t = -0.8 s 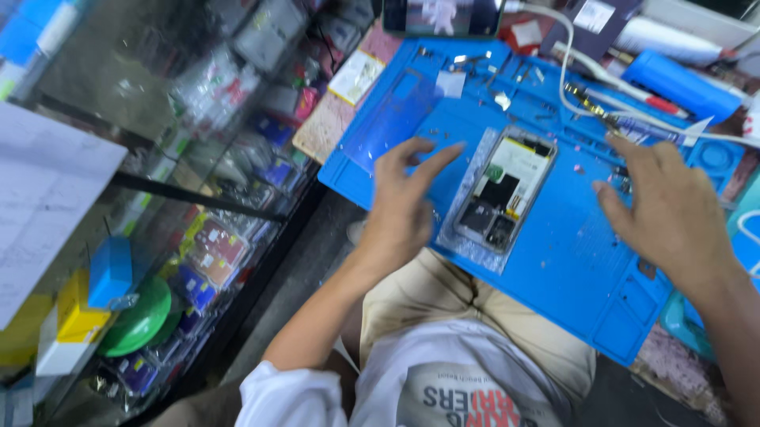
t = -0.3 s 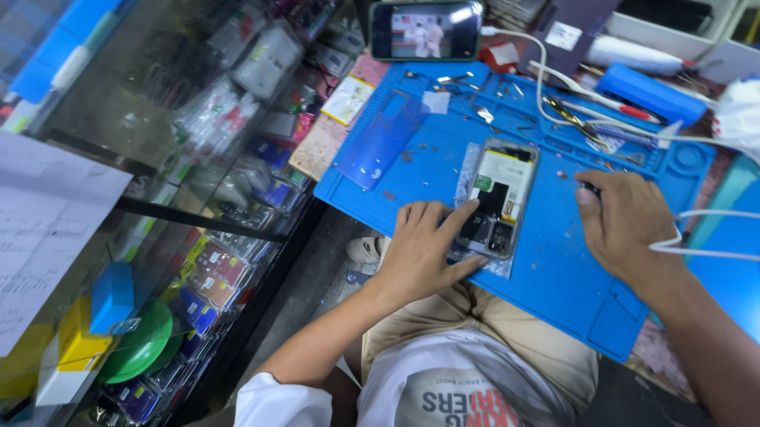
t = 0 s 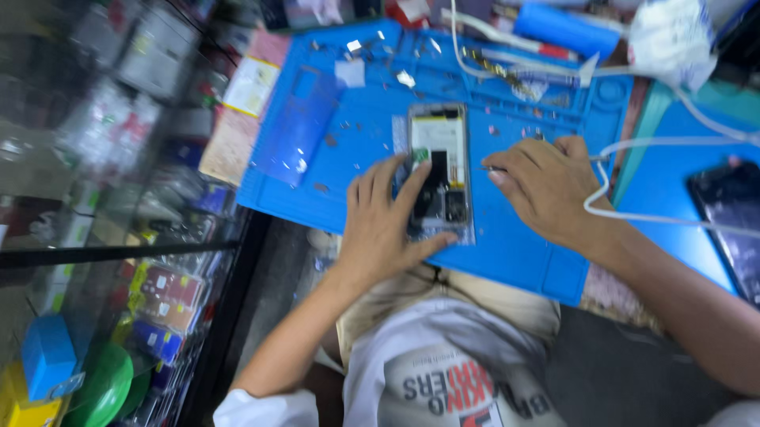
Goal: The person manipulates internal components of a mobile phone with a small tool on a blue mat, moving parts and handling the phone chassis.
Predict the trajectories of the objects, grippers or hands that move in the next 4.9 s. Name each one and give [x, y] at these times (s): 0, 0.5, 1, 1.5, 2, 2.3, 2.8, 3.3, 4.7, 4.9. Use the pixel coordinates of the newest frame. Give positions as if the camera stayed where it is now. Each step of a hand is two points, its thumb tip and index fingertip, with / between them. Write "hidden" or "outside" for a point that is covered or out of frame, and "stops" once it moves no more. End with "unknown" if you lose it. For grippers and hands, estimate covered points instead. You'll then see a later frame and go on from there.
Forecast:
left hand: [451, 233]/[426, 160] [446, 215]/[434, 149] stops
right hand: [495, 177]/[490, 164] [486, 186]/[489, 179] [483, 199]/[490, 194] [481, 201]/[488, 198] [484, 197]/[494, 194] [483, 199]/[495, 197] [486, 203]/[496, 198] stops

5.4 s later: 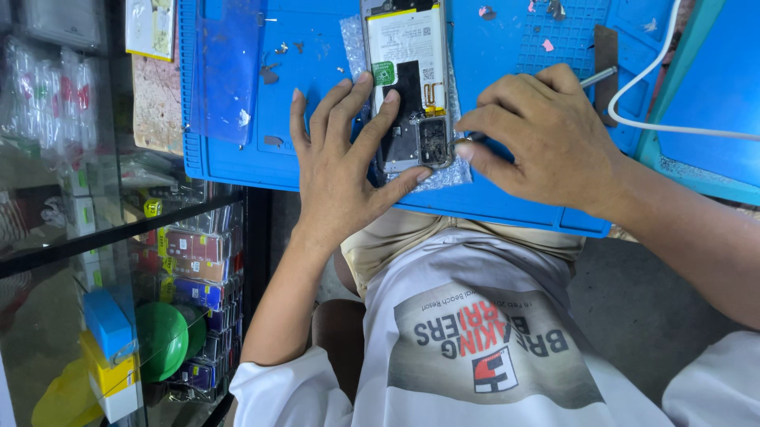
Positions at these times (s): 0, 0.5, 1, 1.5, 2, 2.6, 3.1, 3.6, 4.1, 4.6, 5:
opened smartphone chassis: [407, 83] [407, 83] [407, 83] [407, 83] [407, 83] [407, 83] [406, 95] [409, 95] [423, 86] [436, 78] [444, 81]
slim metal precision knife: [536, 107] [511, 124] [509, 129] [519, 136] [512, 138] [510, 137] [536, 134] [563, 97] [532, 109] [483, 121] [481, 126]
bubble wrap sheet: [405, 101] [405, 101] [405, 101] [405, 101] [405, 101] [405, 101] [403, 113] [399, 106] [414, 104] [422, 102] [427, 103]
left hand: [429, 177]/[394, 97] [427, 176]/[392, 100] [427, 175]/[390, 99] [425, 179]/[391, 101] [423, 179]/[388, 101] [425, 179]/[390, 101] [422, 188]/[372, 99] [425, 165]/[371, 77] [383, 177]/[352, 113] [386, 173]/[368, 114] [389, 174]/[371, 114]
right hand: [466, 158]/[465, 131] [476, 159]/[459, 147] [479, 160]/[461, 148] [494, 168]/[469, 160] [461, 165]/[454, 150] [474, 161]/[461, 156] [485, 125]/[489, 127] [505, 104]/[512, 96] [477, 134]/[489, 114] [419, 155]/[420, 149] [410, 159]/[415, 152]

